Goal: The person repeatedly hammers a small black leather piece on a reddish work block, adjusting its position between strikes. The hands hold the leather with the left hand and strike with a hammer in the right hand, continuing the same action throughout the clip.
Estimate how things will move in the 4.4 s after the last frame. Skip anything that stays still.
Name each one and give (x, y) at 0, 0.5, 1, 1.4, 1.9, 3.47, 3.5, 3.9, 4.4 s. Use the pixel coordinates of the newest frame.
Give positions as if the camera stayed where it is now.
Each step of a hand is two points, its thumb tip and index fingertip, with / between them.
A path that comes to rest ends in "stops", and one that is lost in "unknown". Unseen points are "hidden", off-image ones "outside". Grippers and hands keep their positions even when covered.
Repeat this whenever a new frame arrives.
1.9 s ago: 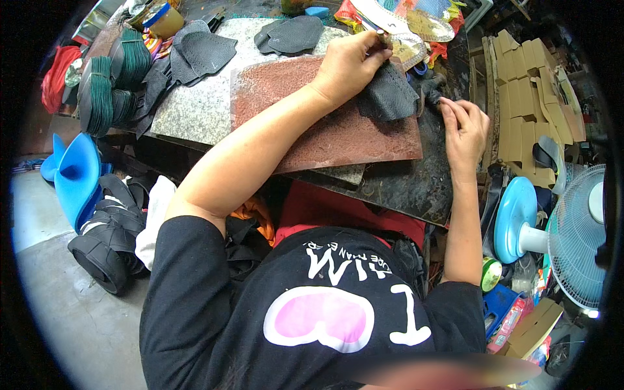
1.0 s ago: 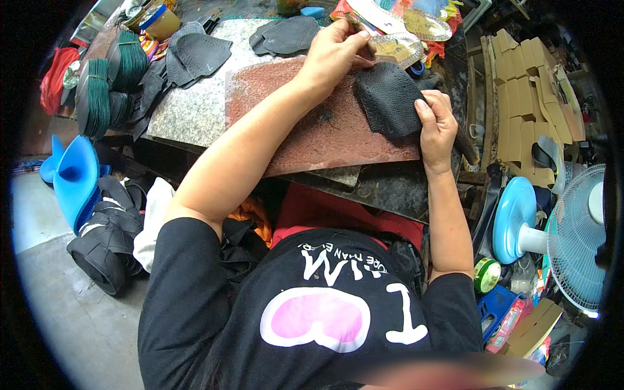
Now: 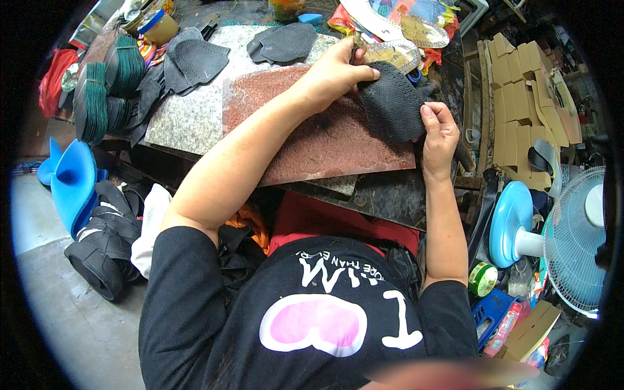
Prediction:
black leather piece: (392, 102) (388, 109) (400, 105) (397, 105) (396, 107) (346, 44) (332, 37) (208, 61) (204, 62)
black leather piece: (288, 43) (288, 43) (288, 43) (288, 43) (288, 43) (288, 43) (288, 43) (288, 43) (308, 37)
small metal hole punch: (355, 49) (359, 51) (367, 55) (366, 56) (363, 53) hidden hidden hidden (296, 16)
left hand: (383, 75)/(361, 62) (385, 78)/(365, 64) (392, 89)/(376, 68) (387, 87)/(373, 68) (381, 77)/(372, 66) (334, 28)/(315, 10) (317, 19)/(296, 3) (193, 53)/(174, 48) (286, 39)/(282, 25)
right hand: (423, 106)/(419, 108) (432, 105)/(413, 117) (425, 106)/(420, 113) (426, 106)/(420, 114) (438, 102)/(416, 109) (427, 104)/(432, 86) (427, 104)/(432, 85) (423, 102)/(427, 84) (421, 102)/(423, 86)

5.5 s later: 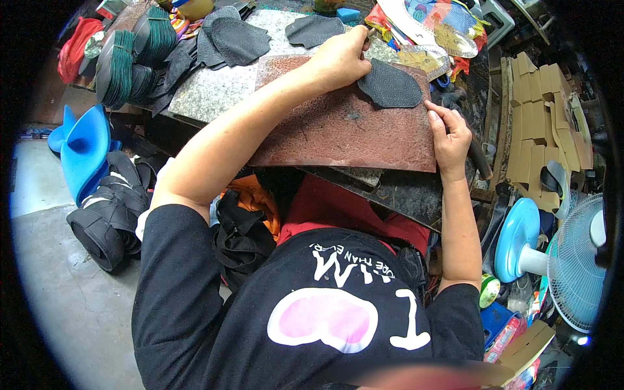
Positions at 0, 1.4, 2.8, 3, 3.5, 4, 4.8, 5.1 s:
hammer with wooden handle: (474, 148) (471, 110) (442, 101) (443, 102) (505, 79) (444, 105) (561, 120) (446, 107)
small metal hole punch: (370, 34) (363, 26) (374, 40) (362, 32) (382, 39) (375, 39) (401, 48) (386, 44)
left hand: (370, 63)/(360, 42) (373, 34)/(369, 30) (377, 46)/(374, 39) (372, 42)/(371, 39) (382, 53)/(380, 45) (379, 48)/(375, 42) (394, 58)/(393, 49) (385, 52)/(383, 45)
right hand: (431, 112)/(429, 103) (469, 129)/(477, 123) (446, 120)/(452, 95) (444, 118)/(450, 95) (502, 108)/(512, 76) (448, 123)/(453, 99) (549, 127)/(548, 101) (449, 123)/(454, 97)

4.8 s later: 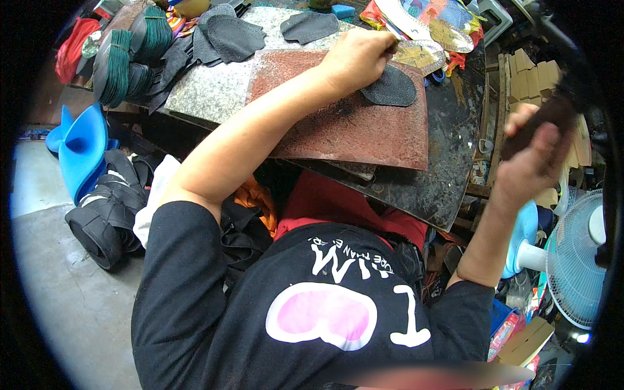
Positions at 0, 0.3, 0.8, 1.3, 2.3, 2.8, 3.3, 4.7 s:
hammer with wooden handle: (556, 109) (441, 100) (440, 101) (458, 82) (493, 77) (442, 105) (555, 112) (452, 107)
small metal hole punch: (396, 43) (380, 39) (369, 34) (403, 46) (409, 49) (375, 35) (406, 42) (400, 46)
left hand: (389, 53)/(387, 44) (379, 47)/(377, 40) (378, 47)/(376, 43) (391, 57)/(393, 49) (397, 59)/(397, 51) (384, 45)/(384, 42) (400, 60)/(399, 47) (397, 55)/(395, 45)
right hand: (544, 118)/(543, 93) (444, 117)/(449, 91) (441, 120)/(447, 97) (458, 100)/(459, 76) (491, 103)/(500, 72) (443, 123)/(450, 99) (545, 114)/(543, 84) (455, 123)/(461, 100)

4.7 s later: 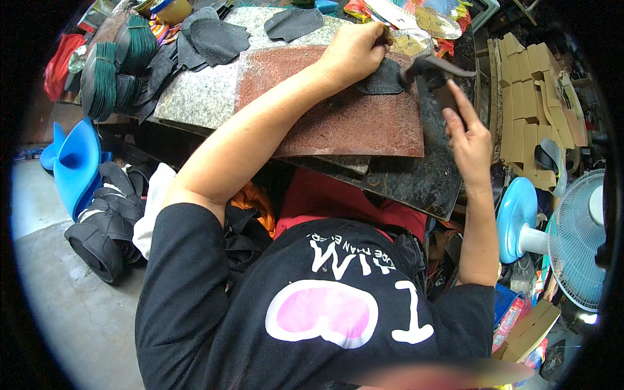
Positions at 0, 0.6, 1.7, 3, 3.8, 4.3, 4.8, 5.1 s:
hammer with wooden handle: (444, 95) (464, 84) (443, 95) (444, 97) (549, 95) (447, 99) (462, 99) (568, 132)
small metal hole punch: (386, 36) (373, 28) (373, 28) (394, 40) (393, 38) (391, 37) (386, 33) (415, 46)
left hand: (384, 46)/(382, 36) (380, 43)/(378, 37) (383, 41)/(382, 37) (392, 49)/(388, 40) (395, 51)/(389, 40) (395, 46)/(391, 37) (395, 48)/(390, 41) (404, 57)/(405, 51)
right hand: (448, 111)/(453, 87) (463, 106)/(472, 79) (440, 114)/(446, 90) (442, 115)/(447, 91) (537, 119)/(551, 90) (441, 119)/(446, 93) (459, 122)/(467, 97) (570, 141)/(552, 117)

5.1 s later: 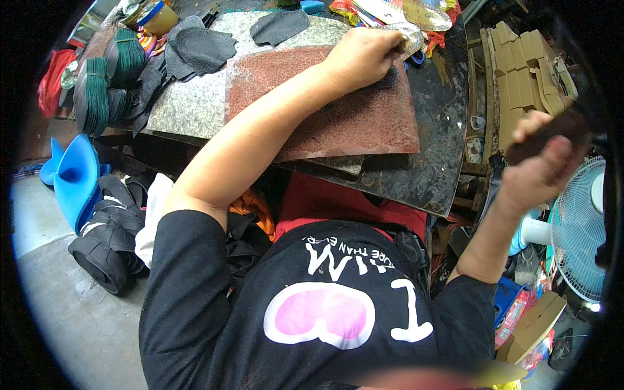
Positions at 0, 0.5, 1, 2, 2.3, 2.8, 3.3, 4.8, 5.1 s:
hammer with wooden handle: (565, 125) (430, 95) (427, 95) (444, 102) (458, 125) stops
small metal hole punch: (403, 41) (343, 1) (313, 20) (314, 20) (313, 19) (314, 13) (326, 22) stops
left hand: (392, 53)/(393, 46) (362, 4)/(364, 2) (331, 29)/(331, 25) (329, 28)/(327, 27) (329, 28)/(328, 26) (323, 24)/(324, 23) (339, 43)/(329, 33) (341, 47)/(330, 38) (347, 47)/(332, 36)
right hand: (569, 131)/(549, 106) (432, 111)/(437, 85) (434, 113)/(440, 88) (449, 119)/(454, 96) (430, 91)/(431, 76) (395, 70)/(400, 64) (395, 63)/(398, 60) (406, 62)/(408, 48) (406, 62)/(409, 47)

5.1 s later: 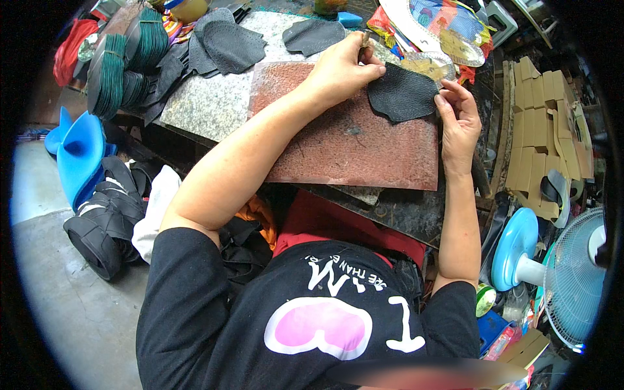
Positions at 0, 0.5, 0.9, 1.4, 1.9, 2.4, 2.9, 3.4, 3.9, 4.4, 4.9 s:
hammer with wooden handle: (479, 171) (479, 171) (479, 171) (479, 171) (479, 171) (479, 171) (467, 138) (440, 131) (462, 134) hidden hidden
small metal hole punch: (364, 42) (362, 41) (365, 42) (374, 42) (375, 44) (375, 47) (350, 18) (351, 35) (363, 40) (375, 49) (375, 51)
left hand: (381, 70)/(368, 56) (383, 68)/(368, 56) (380, 69)/(367, 57) (377, 65)/(367, 49) (379, 64)/(369, 46) (375, 69)/(369, 48) (358, 27)/(350, 18) (364, 49)/(363, 46) (372, 53)/(364, 49) (376, 82)/(370, 57) (381, 82)/(376, 62)
right hand: (436, 96)/(442, 80) (441, 97)/(448, 82) (436, 96)/(441, 82) (431, 95)/(434, 81) (433, 95)/(433, 84) (427, 98)/(429, 85) (466, 152)/(478, 141) (439, 145)/(447, 123) (460, 137)/(466, 119) (423, 91)/(430, 81) (428, 96)/(433, 94)

